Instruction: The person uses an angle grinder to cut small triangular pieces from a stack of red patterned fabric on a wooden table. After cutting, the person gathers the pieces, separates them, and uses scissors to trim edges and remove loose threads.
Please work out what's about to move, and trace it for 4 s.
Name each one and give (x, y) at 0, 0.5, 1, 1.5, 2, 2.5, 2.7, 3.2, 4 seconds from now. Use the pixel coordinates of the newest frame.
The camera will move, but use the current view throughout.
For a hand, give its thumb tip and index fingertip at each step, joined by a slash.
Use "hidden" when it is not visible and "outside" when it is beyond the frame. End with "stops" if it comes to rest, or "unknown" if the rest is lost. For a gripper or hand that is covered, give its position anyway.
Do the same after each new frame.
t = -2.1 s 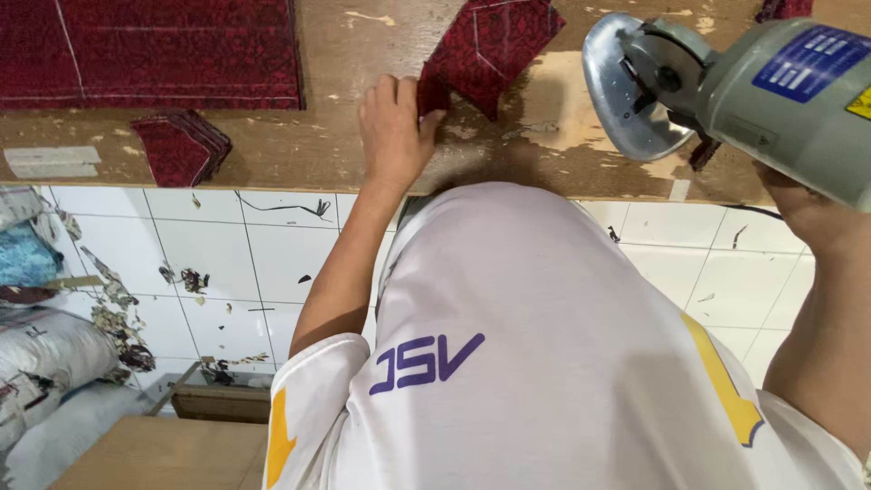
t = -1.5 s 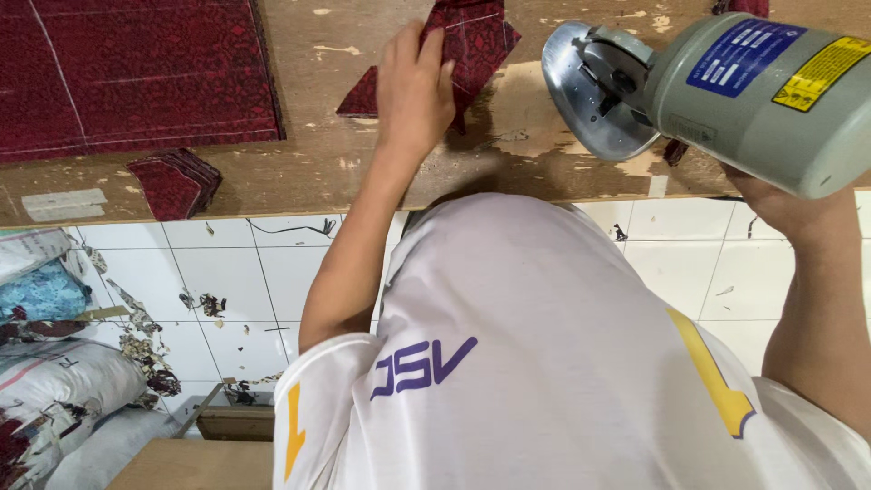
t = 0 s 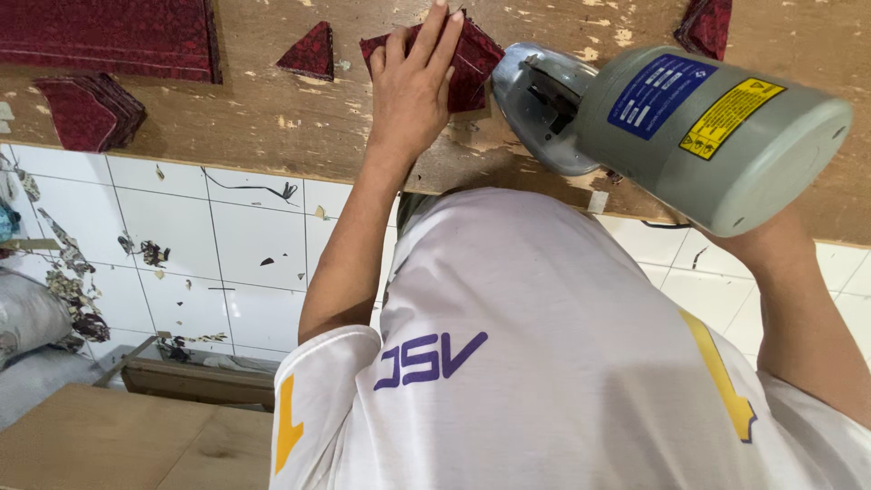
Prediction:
grey electric fabric cutter: (674, 122) (674, 128) (681, 142) (636, 127) (620, 113) (623, 112) (627, 111) (625, 102) (607, 87)
chalk-marked red fabric stack: (449, 63) (430, 63) (429, 61) (430, 61) (426, 63) (429, 64) (430, 65) (429, 65) (439, 67)
left hand: (448, 68)/(454, 20) (457, 111)/(455, 77) (439, 103)/(447, 71) (443, 111)/(458, 74) (443, 114)/(457, 73) (452, 83)/(438, 56) (457, 84)/(441, 55) (461, 90)/(445, 57) (448, 81)/(435, 48)
right hand: (679, 186)/(683, 161) (695, 195)/(695, 166) (693, 209)/(703, 175) (610, 184)/(615, 119) (619, 187)/(622, 145) (618, 185)/(617, 150) (620, 185)/(619, 153) (615, 176)/(611, 149) (597, 158)/(592, 140)

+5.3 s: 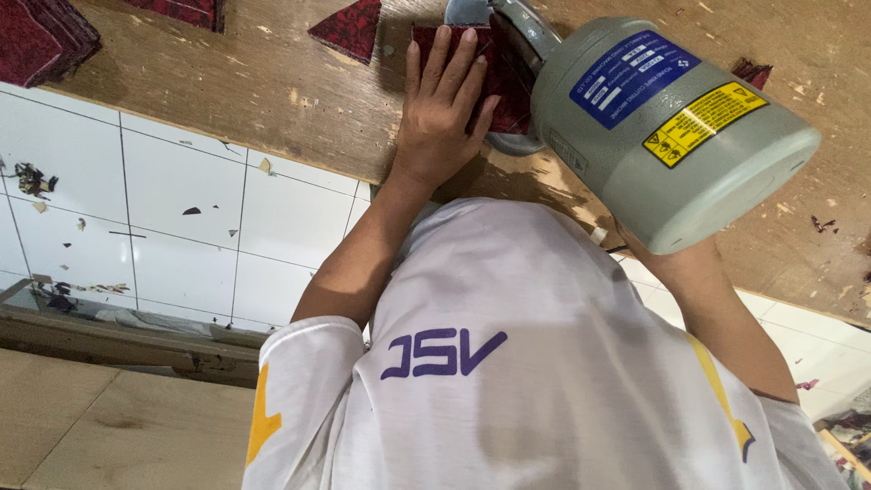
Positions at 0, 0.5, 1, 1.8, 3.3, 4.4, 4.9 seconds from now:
grey electric fabric cutter: hidden (621, 51) (669, 106) (665, 185) (624, 111) (632, 102) (635, 89)
chalk-marked red fabric stack: (476, 75) (480, 77) (466, 67) (437, 83) (410, 67) (452, 67) (451, 67)
left hand: (491, 99)/(482, 60) (491, 93)/(478, 56) (447, 71)/(449, 31) (421, 66)/(406, 51) (442, 90)/(432, 87) (462, 68)/(455, 30) (464, 71)/(456, 31)

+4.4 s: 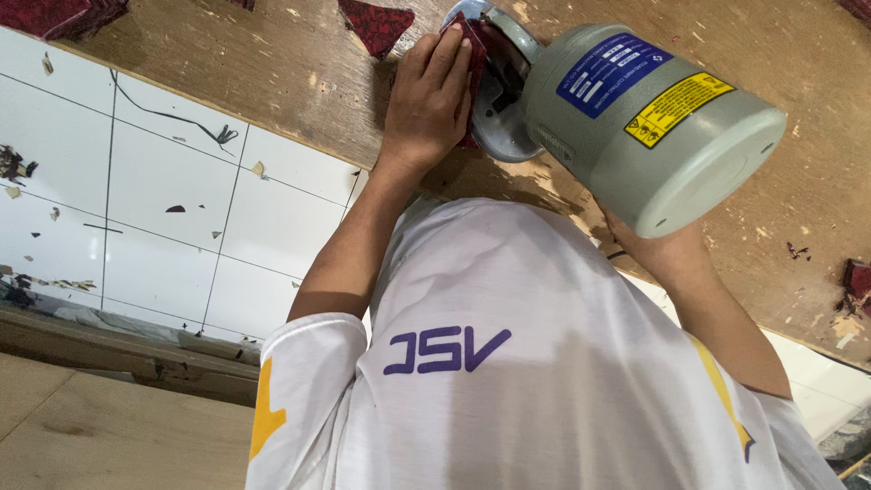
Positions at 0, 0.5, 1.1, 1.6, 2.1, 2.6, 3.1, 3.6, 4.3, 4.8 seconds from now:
grey electric fabric cutter: (623, 116) (627, 103) (627, 88) (610, 57) (618, 117) (655, 211) (652, 211) (653, 202) stops
chalk-marked red fabric stack: (460, 75) (460, 74) (462, 73) (465, 81) (450, 92) (432, 114) (433, 120) (438, 119) (442, 120) (451, 110)
left hand: (469, 78)/(466, 41) (471, 79)/(468, 41) (473, 83)/(467, 42) (472, 85)/(465, 48) (428, 71)/(427, 43) (435, 89)/(422, 69) (434, 99)/(420, 83) (435, 101)/(435, 69) (431, 79)/(454, 30) (441, 112)/(463, 67)
right hand: (602, 186)/(600, 180) (601, 177)/(598, 175) (594, 172)/(594, 169) (573, 144)/(574, 134) (614, 196)/(627, 152) (682, 261)/(699, 238) (679, 260)/(695, 240) (671, 259)/(686, 239) (661, 256)/(674, 240) (661, 254)/(673, 238)

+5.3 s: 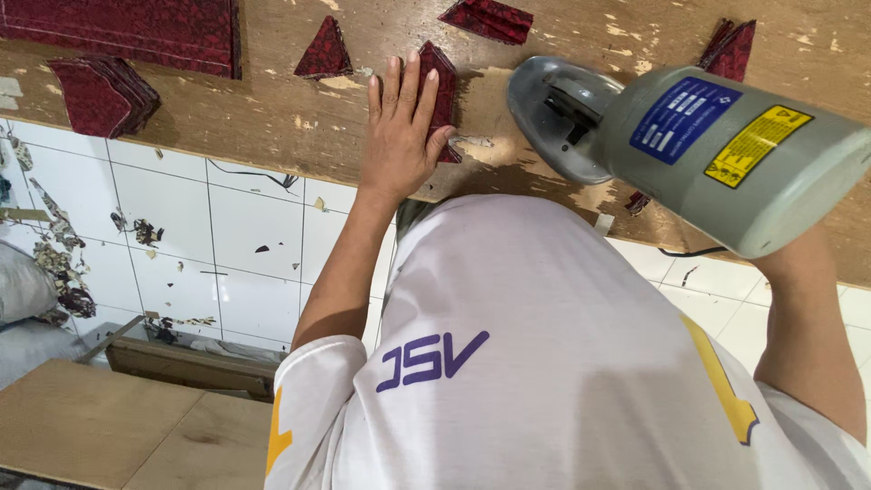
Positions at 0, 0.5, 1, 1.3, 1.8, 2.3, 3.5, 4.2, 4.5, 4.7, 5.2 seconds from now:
grey electric fabric cutter: (694, 139) (654, 131) (602, 105) (601, 101) (605, 105) (605, 105) (603, 105) (600, 99) (602, 100) (598, 100) (586, 79)
chalk-marked red fabric stack: (433, 103) (411, 97) (415, 88) (441, 94) (446, 94) (451, 96) (460, 103) (468, 107) (472, 109) (474, 113) (477, 120)
left hand: (454, 129)/(431, 72) (450, 115)/(447, 112) (444, 108)/(434, 97) (427, 95)/(433, 60) (439, 91)/(440, 58) (445, 97)/(440, 60) (453, 104)/(447, 68) (456, 112)/(454, 72) (461, 120)/(457, 78) (463, 123)/(460, 83) (468, 130)/(468, 93)
right hand: (717, 208)/(729, 180) (667, 195)/(672, 157) (612, 187)/(610, 151) (602, 183)/(600, 148) (598, 188)/(595, 153) (590, 184)/(586, 151) (586, 182)/(584, 153) (585, 180)/(585, 153) (588, 180)/(586, 154) (586, 179)/(585, 153) (573, 161)/(573, 137)

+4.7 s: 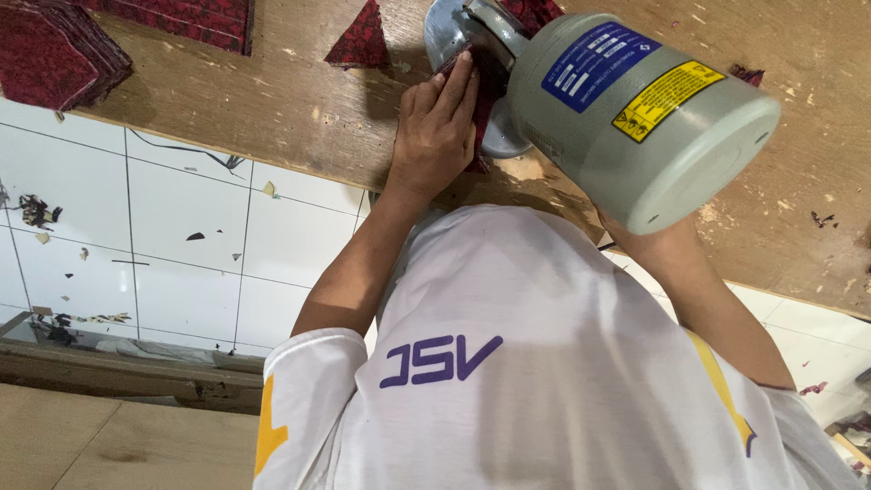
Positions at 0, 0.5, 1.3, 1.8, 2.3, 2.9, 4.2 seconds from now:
grey electric fabric cutter: (612, 106) (603, 84) hidden hidden hidden hidden hidden
chalk-marked red fabric stack: (474, 103) (475, 112) (440, 131) (440, 131) (431, 129) (448, 145) (447, 90)
small triangular red fabric stack: (359, 39) (359, 39) (386, 63) (539, 15) (636, 94) stops
oblong red fabric offcut: (533, 14) (533, 14) (533, 14) (552, 53) (657, 119) stops
left hand: (465, 112)/(471, 70) (469, 121)/(477, 82) (367, 73)/(346, 49) (501, 42)/(494, 21) (449, 97)/(438, 60) (459, 128)/(450, 109) (427, 132)/(400, 88)
right hand: (591, 180)/(593, 155) (581, 162)/(582, 138) unknown

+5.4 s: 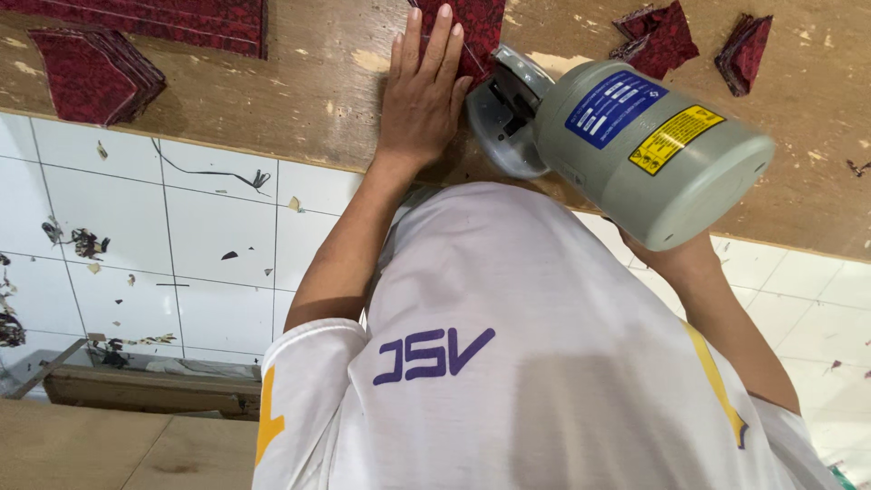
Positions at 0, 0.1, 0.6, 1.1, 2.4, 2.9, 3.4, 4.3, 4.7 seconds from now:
grey electric fabric cutter: (623, 136) (620, 136) (605, 130) (597, 116) (568, 55) (530, 2) (596, 38) (614, 60) (602, 83)
chalk-marked red fabric stack: (463, 34) (461, 35) (457, 42) (456, 42) (441, 40) (438, 42) (410, 37) (430, 24) (429, 24)
left hand: (467, 80)/(457, 27) (468, 79)/(456, 26) (465, 79)/(447, 28) (463, 79)/(444, 25) (457, 74)/(425, 16) (450, 78)/(419, 19) (419, 84)/(371, 8) (435, 74)/(418, 18) (431, 71)/(416, 15)
right hand: (615, 200)/(609, 188) (608, 201)/(603, 190) (585, 192)/(581, 189) (573, 184)/(571, 179) (541, 137)/(538, 127) (513, 78)/(509, 68) (580, 127)/(580, 104) (633, 140)/(622, 110) (604, 167)/(596, 135)

